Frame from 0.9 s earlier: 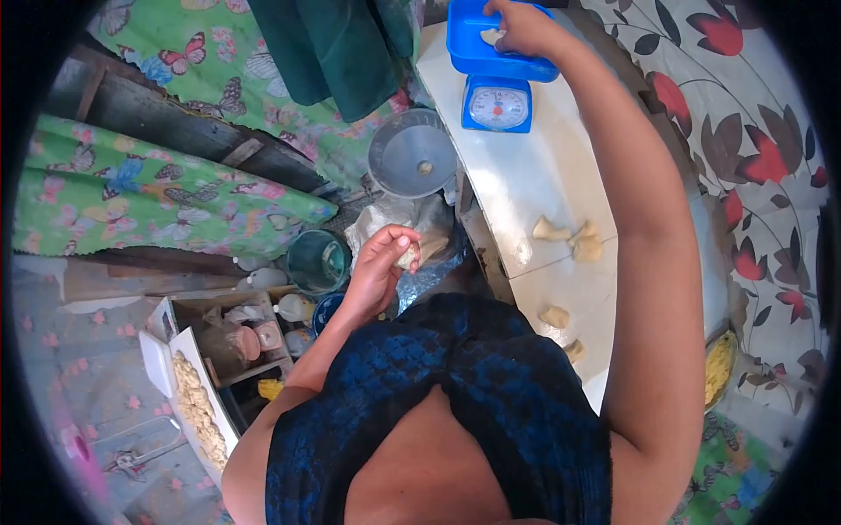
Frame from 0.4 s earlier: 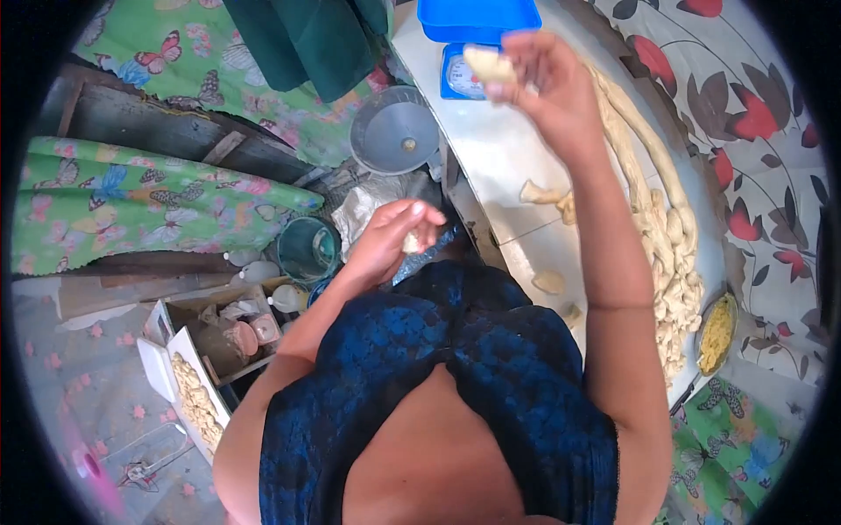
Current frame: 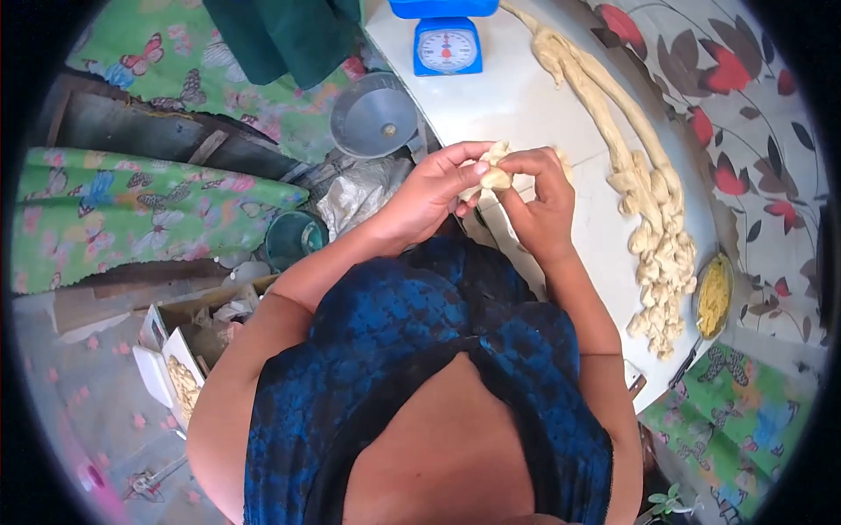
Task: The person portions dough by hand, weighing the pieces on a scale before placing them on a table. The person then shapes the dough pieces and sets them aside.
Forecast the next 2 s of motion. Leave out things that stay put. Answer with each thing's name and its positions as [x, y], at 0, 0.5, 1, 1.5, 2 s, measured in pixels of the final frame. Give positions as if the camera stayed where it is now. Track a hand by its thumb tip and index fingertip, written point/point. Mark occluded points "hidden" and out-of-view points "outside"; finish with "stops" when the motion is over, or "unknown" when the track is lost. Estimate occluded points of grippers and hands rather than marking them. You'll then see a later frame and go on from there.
pale dough lump: [497, 176] [521, 227] [543, 212] [568, 223] [718, 317]
small dough piece: [469, 192] [484, 210] [499, 213] [494, 248] [458, 235]
left hand: [481, 159]/[500, 155] [513, 224]/[523, 197] [531, 232]/[532, 197] [515, 232]/[520, 230] [478, 212]/[486, 215]
right hand: [504, 183]/[508, 164] [521, 236]/[525, 207] [546, 227]/[548, 199] [574, 222]/[568, 205] [735, 335]/[728, 287]

